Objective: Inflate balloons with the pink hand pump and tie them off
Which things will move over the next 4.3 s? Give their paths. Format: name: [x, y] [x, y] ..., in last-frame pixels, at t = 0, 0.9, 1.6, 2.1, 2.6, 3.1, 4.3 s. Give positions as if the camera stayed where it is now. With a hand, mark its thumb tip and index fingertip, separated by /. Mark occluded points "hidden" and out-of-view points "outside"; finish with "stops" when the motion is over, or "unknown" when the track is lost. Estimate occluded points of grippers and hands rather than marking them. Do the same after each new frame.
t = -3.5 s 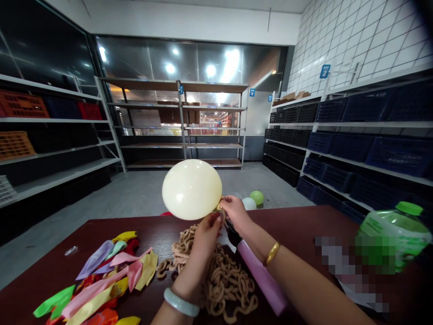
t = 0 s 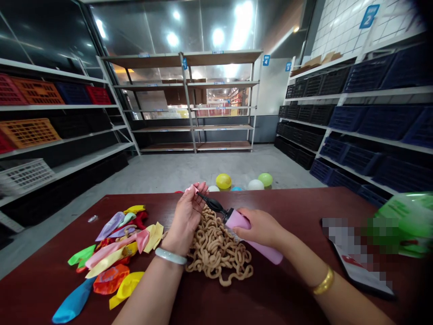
pink balloon: [193, 190] [199, 187] [198, 183] [198, 182] [200, 181] [198, 186] [196, 183]
left hand: [195, 187]/[197, 185] [211, 187]/[215, 189] [203, 185]/[204, 183] [212, 187]/[209, 192] [207, 186]/[209, 189] [207, 186]/[209, 189] [199, 183]/[206, 182]
right hand: [234, 230]/[237, 221] [232, 226]/[231, 211] [233, 226]/[228, 218] [233, 225]/[231, 215] [234, 224]/[232, 207] [231, 228]/[231, 211] [233, 226]/[229, 213]

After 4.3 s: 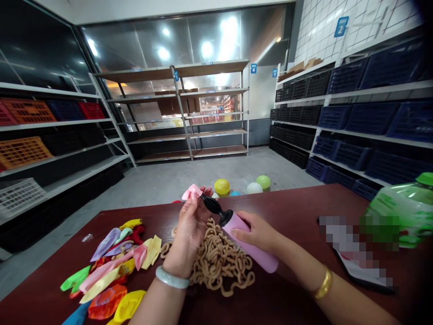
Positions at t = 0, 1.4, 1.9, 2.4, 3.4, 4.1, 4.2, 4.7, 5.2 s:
pink balloon: [192, 192] [191, 191] [192, 195] [192, 199] [180, 198] [170, 196] [160, 195] [188, 194] [184, 184]
pink hand pump: [244, 237] [237, 221] [234, 225] [234, 223] [223, 223] [219, 236] [222, 229] [237, 262] [236, 262]
left hand: [195, 193]/[202, 191] [205, 202]/[205, 197] [198, 193]/[202, 195] [207, 197]/[210, 200] [194, 194]/[194, 199] [179, 191]/[178, 196] [177, 189]/[176, 195] [201, 193]/[203, 195] [201, 193]/[206, 195]
right hand: [232, 233]/[227, 220] [232, 228]/[235, 214] [228, 233]/[231, 218] [229, 232]/[232, 216] [226, 239]/[224, 210] [231, 227]/[222, 219] [235, 215]/[228, 214] [185, 178]/[195, 196] [187, 180]/[194, 188]

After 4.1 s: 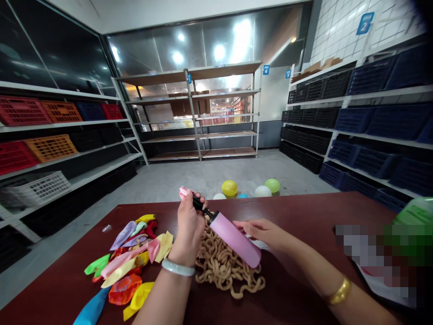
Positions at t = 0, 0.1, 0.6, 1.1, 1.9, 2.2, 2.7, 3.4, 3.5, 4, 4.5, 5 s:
pink balloon: [184, 193] [176, 192] [202, 192] [198, 182] [176, 196] [177, 196] [186, 196] [163, 193] [157, 191] [180, 185] [157, 189] [184, 177]
pink hand pump: [230, 236] [234, 229] [250, 263] [249, 263] [231, 220] [234, 219] [234, 221] [241, 223] [244, 223] [237, 222] [250, 217] [242, 209]
left hand: [193, 189]/[191, 194] [191, 187]/[190, 192] [215, 192]/[216, 194] [215, 192]/[218, 194] [183, 191]/[188, 189] [184, 191]/[189, 189] [198, 191]/[200, 195] [181, 191]/[180, 195] [178, 190]/[177, 195] [201, 192]/[200, 195] [184, 189]/[181, 192] [211, 182]/[209, 185]
right hand: [243, 228]/[233, 219] [247, 216]/[239, 214] [199, 176]/[208, 195] [201, 179]/[207, 187] unknown

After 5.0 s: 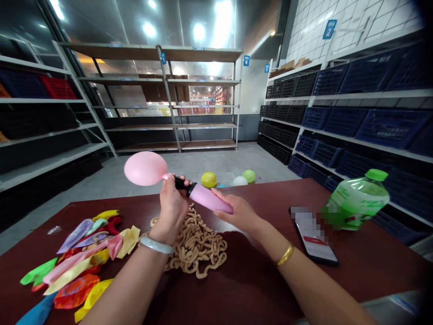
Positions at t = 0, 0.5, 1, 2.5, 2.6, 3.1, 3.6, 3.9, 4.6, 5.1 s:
pink balloon: [145, 169] [111, 186] [147, 181] [114, 182] [127, 180] [107, 181] [143, 179] [99, 178] [137, 176] [95, 181]
pink hand pump: [209, 199] [212, 207] [206, 206] [215, 204] [212, 204] [215, 207] [211, 207] [213, 209] [209, 210] [218, 210]
left hand: [178, 173]/[175, 177] [145, 184]/[142, 187] [175, 184]/[173, 189] [153, 182]/[150, 187] [167, 183]/[164, 188] [148, 182]/[145, 187] [179, 185]/[176, 190] [149, 183]/[146, 186] [176, 185]/[172, 190] [145, 182]/[143, 187]
right hand: [215, 214]/[212, 191] [224, 218]/[215, 198] [214, 217]/[210, 198] [222, 214]/[217, 196] [220, 215]/[216, 196] [222, 213]/[217, 197] [218, 215]/[214, 198] [221, 214]/[215, 199] [216, 215]/[212, 199] [225, 212]/[218, 200]

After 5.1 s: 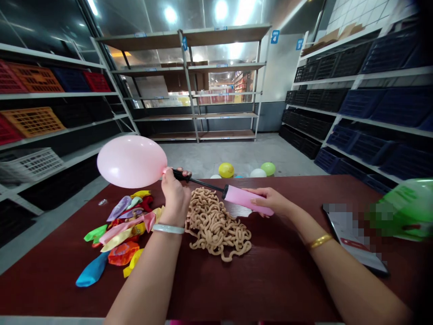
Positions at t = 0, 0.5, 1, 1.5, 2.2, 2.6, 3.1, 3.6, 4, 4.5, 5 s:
pink balloon: [133, 162] [159, 161] [156, 163] [139, 157] [159, 153] [125, 167] [164, 158] [121, 171] [155, 157] [159, 158] [151, 155]
pink hand pump: [243, 199] [239, 198] [246, 197] [244, 195] [239, 195] [247, 199] [239, 198] [246, 200] [239, 198] [234, 201] [231, 201]
left hand: [174, 166]/[172, 171] [196, 169]/[193, 175] [194, 169]/[191, 175] [182, 168]/[179, 171] [201, 170]/[199, 175] [173, 170]/[171, 172] [203, 174]/[203, 178] [171, 170]/[170, 172] [198, 172]/[198, 176] [198, 175]/[199, 178] [194, 174]/[194, 177]
right hand: [250, 202]/[241, 189] [246, 203]/[239, 188] [252, 201]/[243, 188] [251, 201]/[244, 195] [245, 202]/[240, 198] [254, 202]/[250, 202] [243, 203]/[240, 201] [254, 202]/[251, 205] [245, 202]/[242, 203] [239, 206]/[236, 205] [237, 206]/[233, 205]

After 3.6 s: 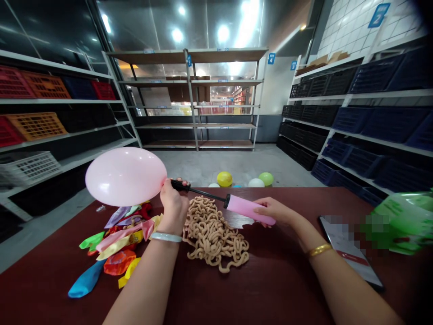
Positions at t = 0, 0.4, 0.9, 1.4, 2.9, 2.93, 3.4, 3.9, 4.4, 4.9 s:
pink balloon: [126, 177] [159, 165] [163, 165] [156, 162] [159, 164] [164, 164] [148, 164] [145, 162] [172, 157] [183, 153]
pink hand pump: [245, 209] [238, 207] [231, 209] [229, 209] [232, 207] [232, 207] [239, 208] [243, 208] [251, 216] [251, 221]
left hand: [173, 178]/[172, 180] [199, 180]/[199, 184] [199, 183]/[199, 186] [195, 182]/[195, 185] [194, 178]/[194, 179] [194, 178]/[194, 179] [190, 177]/[189, 179] [185, 177]/[186, 179] [193, 177]/[193, 182] [209, 180]/[206, 184]
right hand: [252, 211]/[249, 214] [244, 211]/[241, 212] [238, 214]/[234, 214] [235, 215]/[232, 213] [235, 211]/[234, 214] [236, 210]/[235, 214] [244, 208]/[243, 215] [247, 210]/[243, 211] [251, 217]/[257, 218] [248, 223]/[251, 215]

